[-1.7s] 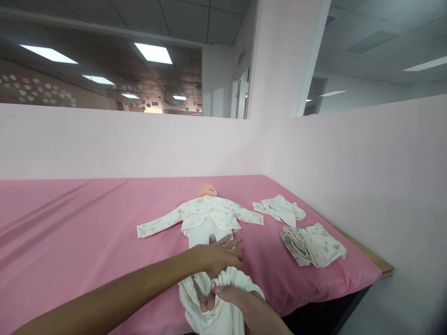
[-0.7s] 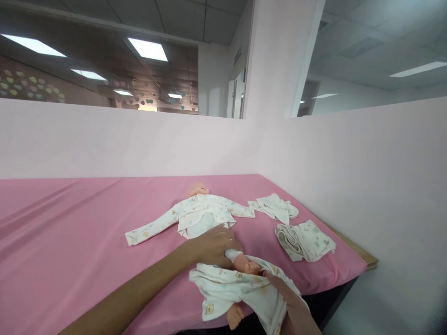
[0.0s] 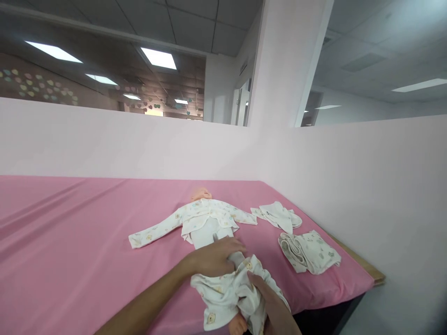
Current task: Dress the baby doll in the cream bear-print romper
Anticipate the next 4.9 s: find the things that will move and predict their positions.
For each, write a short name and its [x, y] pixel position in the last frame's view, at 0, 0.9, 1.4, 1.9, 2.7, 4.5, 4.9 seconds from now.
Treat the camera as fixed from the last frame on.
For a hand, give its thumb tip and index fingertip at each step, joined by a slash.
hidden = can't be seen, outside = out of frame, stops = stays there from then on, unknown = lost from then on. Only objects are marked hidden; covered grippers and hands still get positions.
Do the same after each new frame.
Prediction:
cream bear-print romper pants: [235, 290] [234, 275] [230, 269] [241, 278] [231, 278] [221, 262] [220, 265]
left hand: [232, 265]/[251, 257] [254, 305]/[254, 307] [245, 282]/[249, 284] [244, 275]/[251, 281] [226, 279]/[229, 263] [196, 225]/[196, 226] [188, 229]/[188, 235]
right hand: [247, 268]/[244, 282] [256, 267]/[249, 266] [256, 271]/[246, 267] [249, 275]/[251, 284] [255, 286]/[249, 282] [226, 217]/[228, 222] [230, 226]/[229, 228]

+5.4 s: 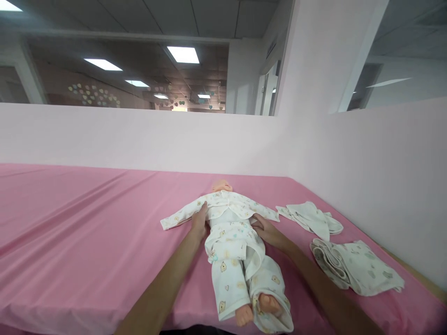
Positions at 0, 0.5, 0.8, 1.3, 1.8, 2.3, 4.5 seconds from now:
baby doll: [228, 218] [229, 218] [230, 216] [229, 217] [229, 218] [226, 210] [222, 204]
cream bear-print romper pants: [240, 262] [240, 262] [240, 262] [230, 251] [230, 250] [217, 242] [218, 234]
right hand: [250, 227]/[245, 219] [245, 203]/[244, 209] [247, 213]/[246, 218] [251, 237]/[252, 238] [250, 217]/[244, 217] [222, 225]/[221, 228] [234, 217]/[229, 216]

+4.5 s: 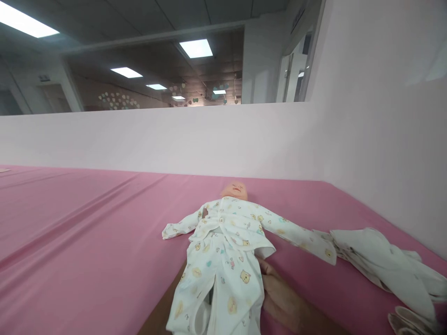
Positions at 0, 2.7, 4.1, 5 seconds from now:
baby doll: [226, 241] hidden [230, 251] [240, 254]
cream bear-print romper pants: [220, 285] [225, 305] [226, 291] [235, 298]
cream bear-print romper top: hidden hidden [234, 222] [240, 230]
right hand: [246, 259]/[238, 253] [236, 246]/[232, 257] [252, 243]/[249, 233] [292, 255]/[289, 259]

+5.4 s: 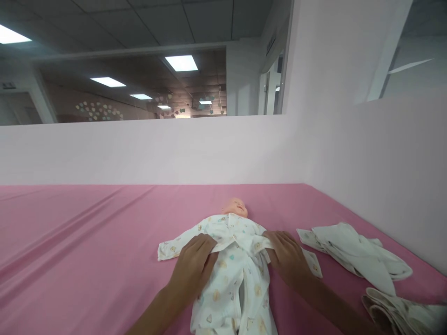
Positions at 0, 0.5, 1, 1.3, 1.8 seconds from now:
cream bear-print romper top: [233, 234] [234, 239] [233, 245] [235, 250] [235, 251]
left hand: [212, 249]/[216, 254] [228, 252]/[213, 267] [227, 211]/[230, 218] [228, 220]/[231, 223] [228, 219]/[226, 225]
right hand: [271, 241]/[263, 242] [251, 273]/[256, 291] [235, 217]/[233, 217] [240, 213]/[237, 219] [239, 213]/[240, 222]

